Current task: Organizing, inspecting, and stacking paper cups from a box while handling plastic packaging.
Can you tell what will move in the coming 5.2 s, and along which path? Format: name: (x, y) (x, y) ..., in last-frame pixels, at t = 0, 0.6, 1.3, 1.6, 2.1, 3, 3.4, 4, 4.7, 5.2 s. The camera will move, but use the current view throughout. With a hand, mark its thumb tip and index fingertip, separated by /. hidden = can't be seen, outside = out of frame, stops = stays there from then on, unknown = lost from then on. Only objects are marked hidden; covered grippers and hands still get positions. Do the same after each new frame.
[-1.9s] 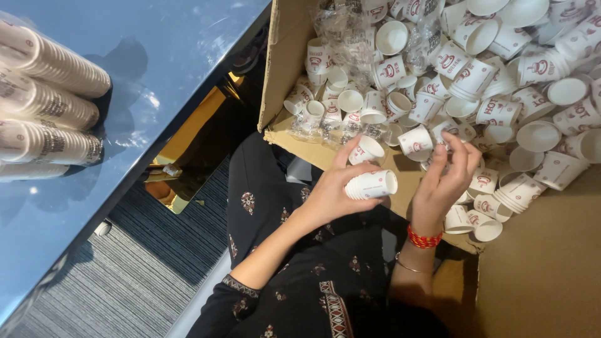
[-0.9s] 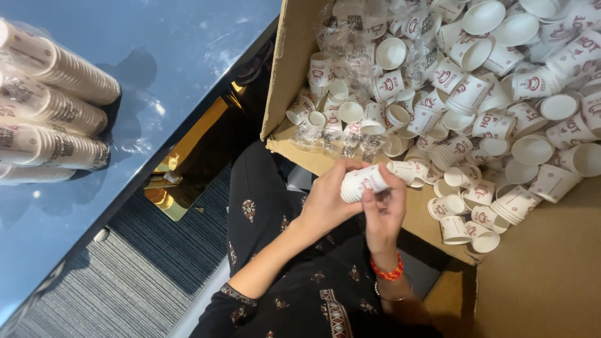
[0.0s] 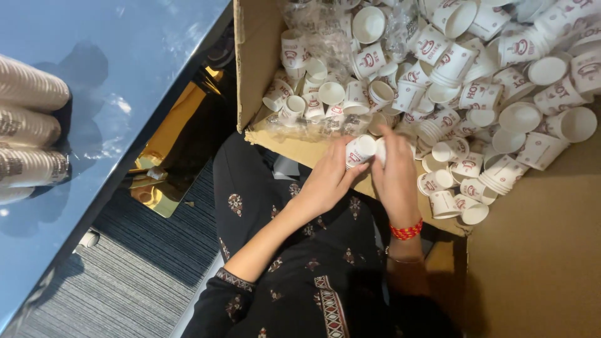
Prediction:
white printed paper cup: (381, 150) (409, 151) (371, 150) (366, 150) hidden hidden hidden hidden hidden hidden
white printed paper cup: hidden hidden hidden hidden (418, 145) (369, 142) (369, 146) hidden hidden hidden
white paper cup marked HOT: hidden hidden hidden (396, 135) (396, 135) (395, 142) (395, 145) (407, 150) (421, 135) (433, 144)
left hand: (364, 163)/(354, 136) (375, 174)/(366, 125) (372, 169)/(367, 135) (376, 167)/(373, 139) (376, 168)/(366, 146) (373, 166)/(361, 123) (374, 165)/(366, 140) stops
right hand: (376, 151)/(383, 127) (384, 155)/(383, 137) (379, 156)/(384, 130) (390, 148)/(398, 128) (413, 147)/(427, 128) (368, 149)/(375, 135) (398, 142)/(408, 141) (424, 152)/(433, 153) (432, 146)/(436, 142) (436, 147)/(451, 144)

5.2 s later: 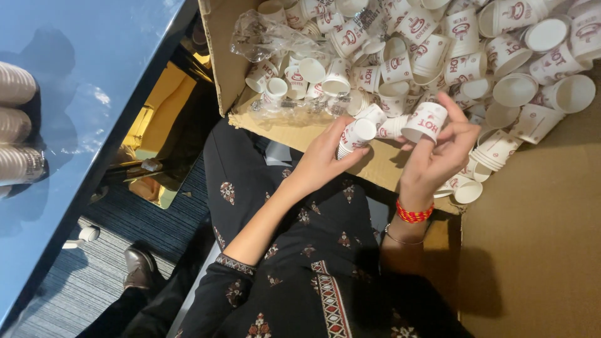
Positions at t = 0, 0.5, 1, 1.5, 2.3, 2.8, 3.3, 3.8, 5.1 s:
stack of white paper cups: (355, 138) (353, 139) (357, 138) (359, 137) (364, 143) (370, 136) (368, 136) (365, 136) (353, 124)
white paper cup marked HOT: (424, 123) (363, 125) (363, 131) hidden hidden hidden hidden hidden hidden
white printed paper cup: (372, 116) (373, 115) (373, 115) (372, 112) (370, 135) (376, 129) hidden hidden hidden
white printed paper cup: hidden hidden hidden hidden hidden (401, 130) (394, 131) (423, 119) (362, 116)
left hand: (366, 152)/(358, 124) (364, 155)/(359, 122) (365, 152)/(355, 124) (365, 151)/(355, 124) (369, 155)/(365, 123) (376, 156)/(370, 122) (376, 154)/(368, 120) (375, 153)/(367, 119) (359, 146)/(350, 108)
right hand: (428, 126)/(443, 122) (364, 131)/(368, 99) (384, 126)/(390, 103) (371, 135)/(380, 109) (367, 136)/(372, 116) (390, 137)/(404, 120) (384, 143)/(403, 119) (404, 134)/(427, 103) (362, 136)/(382, 91)

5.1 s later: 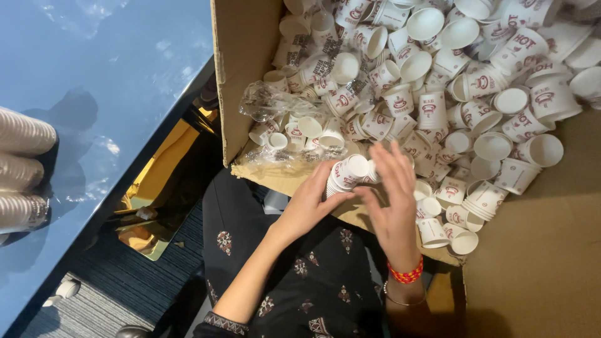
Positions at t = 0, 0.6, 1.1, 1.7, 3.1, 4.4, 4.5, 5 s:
stack of white paper cups: (346, 177) (343, 180) (340, 183) (348, 178) (330, 166) (1, 177) stops
white printed paper cup: hidden (402, 167) (350, 170) (355, 170) hidden hidden hidden hidden
short stack of paper cups: hidden (373, 163) (373, 163) (384, 160) (329, 147) hidden hidden hidden
left hand: (351, 196)/(343, 162) (356, 200)/(345, 161) (351, 196)/(345, 155) (356, 193)/(350, 164) (337, 171)/(327, 140) (93, 192)/(4, 217) (122, 211)/(54, 237) (235, 182)/(230, 171)
right hand: (353, 188)/(370, 150) (395, 170)/(411, 159) (351, 179)/(356, 163) (376, 167)/(398, 148) (342, 184)/(349, 162) (164, 213)/(150, 180) (234, 192)/(232, 177) (277, 112)/(280, 115)

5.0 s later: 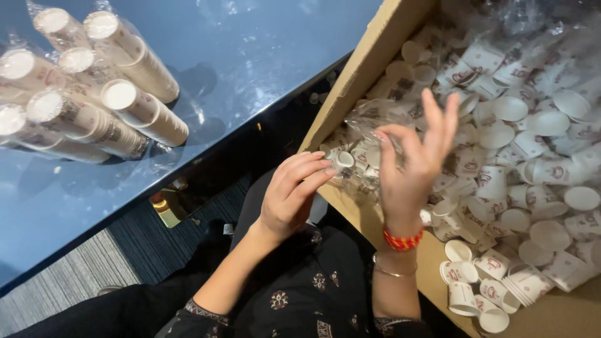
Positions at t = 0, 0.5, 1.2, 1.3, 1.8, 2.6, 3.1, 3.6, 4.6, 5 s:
stack of white paper cups: (147, 114) (147, 114) (147, 114) (147, 114) (147, 114) (165, 129) (217, 190) (349, 234) (351, 240) (358, 245)
clear plastic sleeve: (371, 131) (225, 219) (246, 222) (185, 227) (122, 137) (160, 111) (221, 216) (347, 234) (353, 243) (362, 246)
left hand: (322, 179)/(328, 168) (209, 207)/(196, 174) (163, 159)/(158, 148) (120, 144)/(120, 136) (110, 137)/(82, 125) (155, 155)/(150, 136) (215, 154)/(199, 138) (316, 212)/(325, 210) (355, 261)/(358, 218) (365, 246)/(375, 229)
right hand: (379, 131)/(381, 134) (238, 172)/(241, 195) (189, 120)/(170, 128) (164, 107)/(158, 115) (134, 77)/(146, 88) (191, 122)/(185, 114) (230, 134)/(230, 135) (354, 253)/(359, 251) (368, 275)/(382, 265) (358, 256)/(372, 256)

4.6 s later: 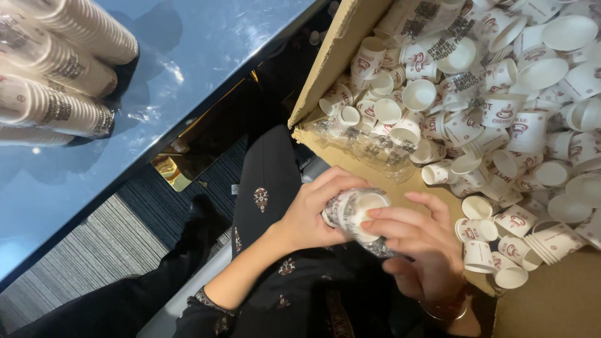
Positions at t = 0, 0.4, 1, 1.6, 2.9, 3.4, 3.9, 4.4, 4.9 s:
stack of white paper cups: (357, 213) (366, 216) (373, 209) (376, 206) (313, 166) (133, 88) (102, 81) (106, 65) (101, 79)
clear plastic sleeve: (360, 218) (370, 219) (385, 205) (384, 201) (306, 161) (133, 88) (102, 81) (106, 65) (101, 79)
left hand: (362, 231)/(365, 186) (373, 217)/(384, 197) (376, 254)/(379, 171) (381, 229)/(389, 176) (337, 165)/(325, 147) (178, 98)/(116, 95) (162, 98)/(47, 149) (141, 50)/(80, 1) (142, 60)/(20, 46)
right hand: (377, 254)/(393, 241) (366, 225)/(381, 226) (413, 202)/(407, 198) (378, 211)/(382, 205) (346, 205)/(346, 190) (318, 203)/(332, 174) (332, 201)/(345, 174) (332, 202)/(345, 175) (336, 203)/(348, 178)

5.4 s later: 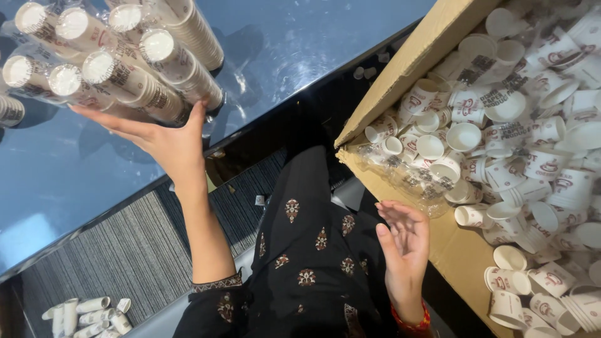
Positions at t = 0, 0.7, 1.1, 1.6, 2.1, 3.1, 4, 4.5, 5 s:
small white paper cup: (537, 329) (537, 329) (537, 329) (483, 256) (471, 234) (438, 226) (414, 212) (423, 220) (427, 215)
white paper cup marked HOT: hidden hidden hidden hidden hidden (447, 249) (415, 214) (424, 221) hidden
white printed paper cup: hidden hidden hidden hidden hidden (466, 208) (455, 209) (470, 208) (456, 225)
left hand: (200, 114)/(88, 118) (376, 192)/(378, 178) (395, 220)/(411, 214) (457, 256)/(470, 239) (449, 241)/(479, 215) (432, 246)/(455, 213) (424, 231)/(425, 201) (435, 242)/(436, 208) (440, 243)/(434, 198)
right hand: (379, 226)/(394, 206) (532, 235)/(569, 245) (589, 329)/outside (490, 253)/(492, 244) (491, 243)/(489, 226) (469, 257)/(484, 254) (449, 215)/(457, 205) (472, 225)/(484, 219) (471, 248)/(498, 253)

